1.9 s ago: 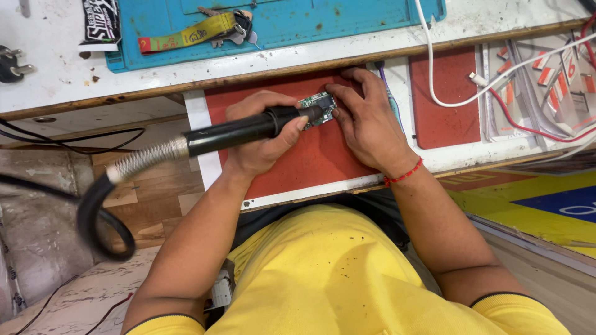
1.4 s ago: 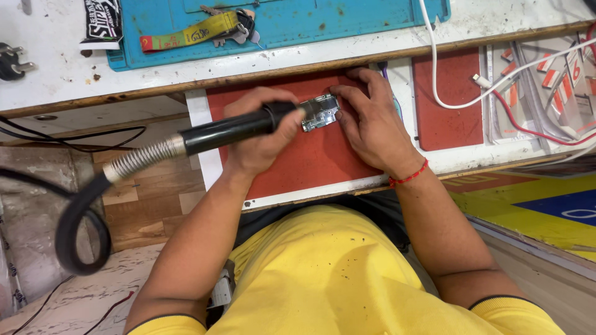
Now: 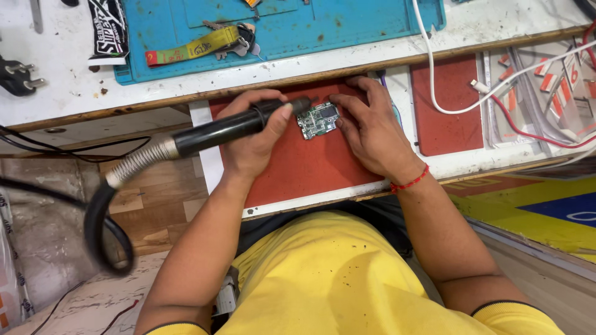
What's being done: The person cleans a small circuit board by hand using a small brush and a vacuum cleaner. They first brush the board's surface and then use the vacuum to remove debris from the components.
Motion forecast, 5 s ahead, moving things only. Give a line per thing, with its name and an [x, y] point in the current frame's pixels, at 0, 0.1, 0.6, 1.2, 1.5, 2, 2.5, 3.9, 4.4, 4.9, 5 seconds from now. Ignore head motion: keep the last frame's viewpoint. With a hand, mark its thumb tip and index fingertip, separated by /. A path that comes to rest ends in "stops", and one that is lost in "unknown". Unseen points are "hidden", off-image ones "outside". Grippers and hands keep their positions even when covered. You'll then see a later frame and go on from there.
black hot air gun wand with hose: [231, 128] [237, 132] [232, 138] [235, 130] [239, 129] [248, 131] [245, 136] [236, 130] [238, 128] [249, 134] [245, 131]
left hand: [295, 115]/[286, 103] [294, 114]/[286, 103] [289, 118]/[284, 106] [292, 114]/[285, 101] [297, 117]/[290, 104] [300, 119]/[290, 106] [302, 120]/[294, 108] [299, 115]/[289, 104] [299, 115]/[289, 103] [305, 122]/[297, 106] [301, 115]/[291, 100]

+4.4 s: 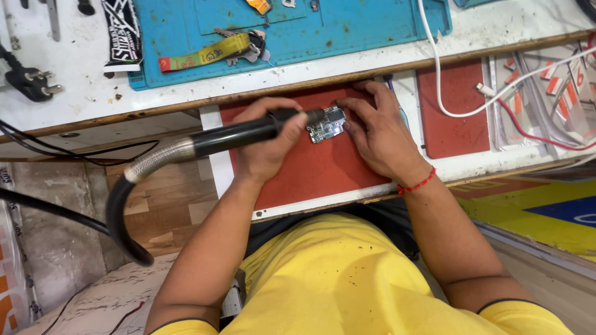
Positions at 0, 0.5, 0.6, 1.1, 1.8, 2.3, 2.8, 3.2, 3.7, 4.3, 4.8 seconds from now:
black hot air gun wand with hose: [248, 132] [258, 139] [255, 135] [253, 132] [248, 133] [257, 137] [253, 139] [244, 136] [258, 139] [249, 132] [249, 138]
left hand: [307, 120]/[298, 108] [314, 127]/[305, 111] [309, 120]/[299, 105] [313, 124]/[304, 110] [307, 122]/[298, 109] [315, 128]/[306, 111] [310, 124]/[303, 111] [304, 124]/[295, 110] [314, 131]/[307, 116] [306, 124]/[298, 109] [305, 124]/[298, 111]

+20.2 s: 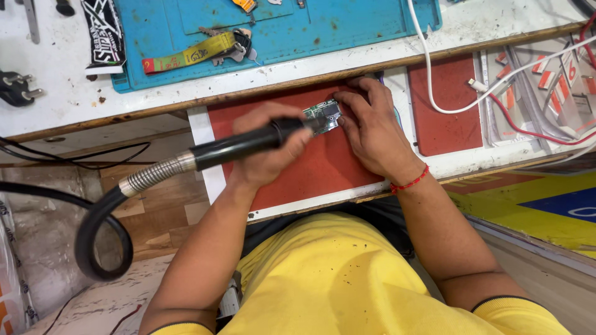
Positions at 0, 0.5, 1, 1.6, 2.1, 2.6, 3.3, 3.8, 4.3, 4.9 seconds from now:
black hot air gun wand with hose: [249, 143] [241, 139] [240, 137] [255, 145] [254, 145] [250, 140] [247, 142] [238, 137] [234, 134] [255, 145]
left hand: [303, 127]/[295, 111] [298, 120]/[288, 104] [302, 124]/[294, 106] [311, 136]/[304, 118] [309, 130]/[300, 113] [305, 124]/[294, 106] [303, 123]/[291, 105] [300, 120]/[289, 104] [297, 119]/[287, 103] [310, 130]/[302, 113]

